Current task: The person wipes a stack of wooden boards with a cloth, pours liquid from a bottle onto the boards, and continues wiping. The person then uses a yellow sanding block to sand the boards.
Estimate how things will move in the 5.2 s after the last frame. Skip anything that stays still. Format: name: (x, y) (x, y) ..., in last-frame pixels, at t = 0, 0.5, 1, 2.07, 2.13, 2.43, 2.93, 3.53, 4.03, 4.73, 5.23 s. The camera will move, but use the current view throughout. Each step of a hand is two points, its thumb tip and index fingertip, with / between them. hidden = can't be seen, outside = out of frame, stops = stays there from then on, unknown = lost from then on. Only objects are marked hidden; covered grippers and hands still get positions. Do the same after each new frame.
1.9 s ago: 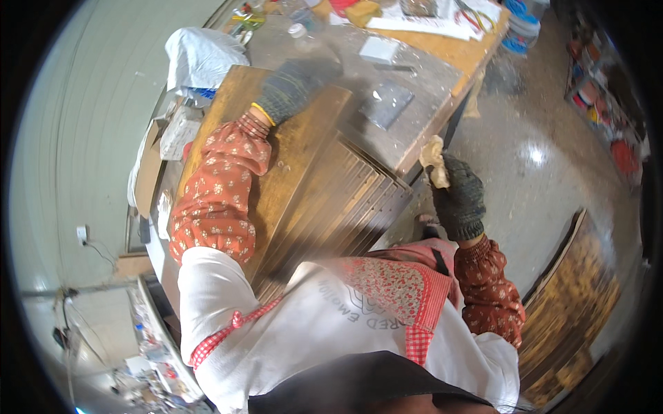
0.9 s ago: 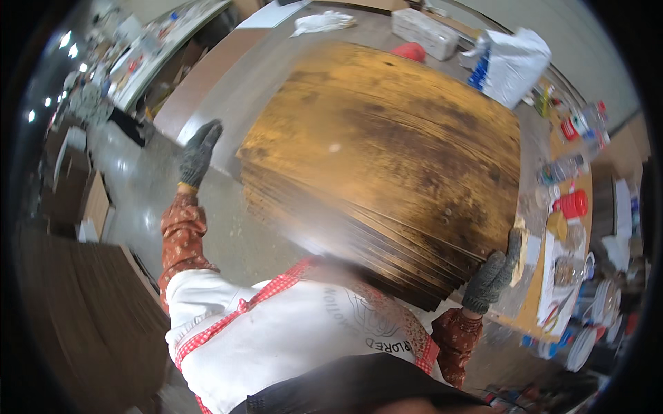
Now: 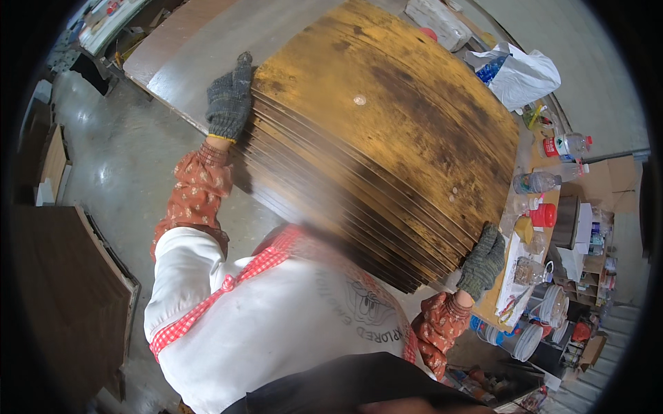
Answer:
stack of wooden boards: (378, 140) (377, 140) (375, 134) (397, 160) (398, 162) (392, 168) (394, 169) (390, 176) (382, 173) (375, 184) (386, 175)
left hand: (240, 83)/(244, 54) (227, 134)/(210, 112) (243, 162)/(222, 145) (295, 59)/(294, 45) (303, 56)/(304, 43) (317, 69)/(318, 53) (327, 90)/(330, 70) (366, 88)/(374, 71) (315, 125)/(327, 103) (265, 160)/(275, 136) (276, 202)/(281, 165)
right hand: (491, 229)/(487, 230) (505, 224)/(491, 211) (499, 250)/(490, 239) (418, 315)/(417, 302) (410, 319)/(410, 307) (415, 308)/(415, 296) (405, 306)/(407, 295) (371, 324)/(376, 315) (379, 306)/(387, 300) (412, 295)/(423, 281) (449, 300)/(441, 278)

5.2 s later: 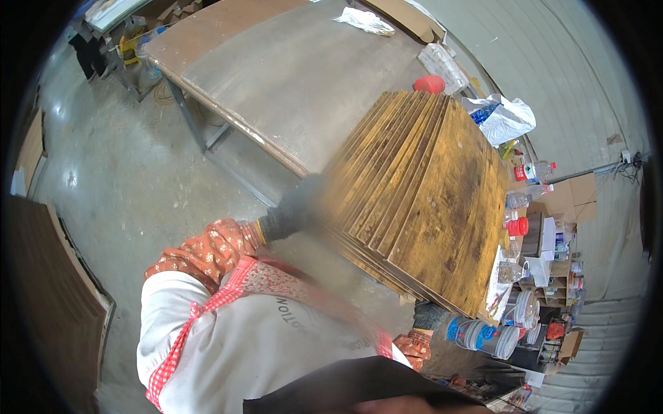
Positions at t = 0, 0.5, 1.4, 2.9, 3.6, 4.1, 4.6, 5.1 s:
stack of wooden boards: (414, 197) (421, 203) (407, 199) (408, 204) (427, 189) stops
yellow sanding block: (504, 240) (504, 240) (504, 240) (520, 240) (475, 203) (336, 151) (357, 88) (394, 102)
left hand: (328, 216)/(329, 183) (350, 196)/(361, 169) (331, 132)/(336, 119) (300, 161)/(300, 147) (342, 195)/(355, 172) (336, 183)/(334, 135) (355, 97)/(361, 77) (390, 112)/(400, 101)
right hand: (455, 297)/(445, 281) (457, 316)/(454, 302) (491, 288)/(485, 284) (520, 242)/(525, 242) (482, 241)/(493, 199) (354, 185)/(354, 148) (425, 153)/(437, 134) (429, 155)/(439, 136)

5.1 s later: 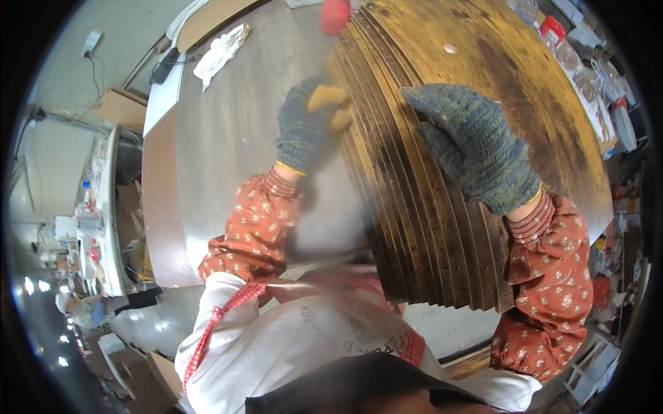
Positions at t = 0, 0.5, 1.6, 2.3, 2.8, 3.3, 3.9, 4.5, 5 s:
yellow sanding block: (328, 106) (339, 120) (330, 113) (337, 109) (359, 127) (346, 96) hidden hidden (350, 126)
left hand: (340, 109)/(332, 86) (357, 142)/(335, 94) (330, 120)/(341, 99) (335, 120)/(345, 97) (343, 130)/(364, 108) (336, 103)/(351, 83) (350, 145)/(366, 127) (356, 138)/(365, 117) (356, 129)/(358, 109)
right hand: (430, 127)/(414, 95) (432, 134)/(418, 107) (420, 142)/(407, 108) (433, 146)/(419, 116) (435, 146)/(420, 119) (437, 147)/(421, 120) (433, 149)/(419, 123) (435, 149)/(414, 119) (442, 141)/(420, 116)

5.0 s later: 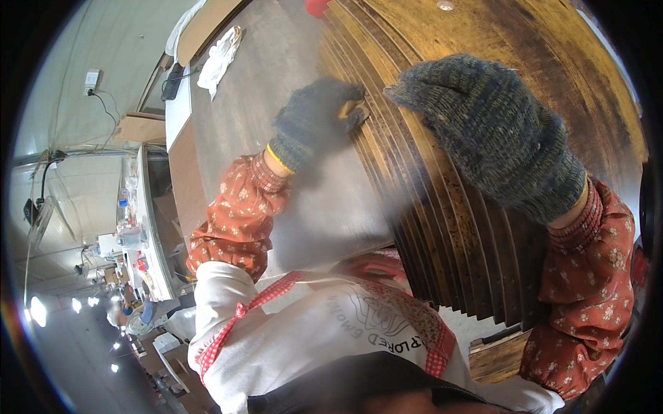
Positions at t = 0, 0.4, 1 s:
yellow sanding block: (350, 109) (347, 99) (345, 89)
left hand: (356, 111)/(355, 89) (353, 100)/(352, 81) (351, 93)/(354, 80)

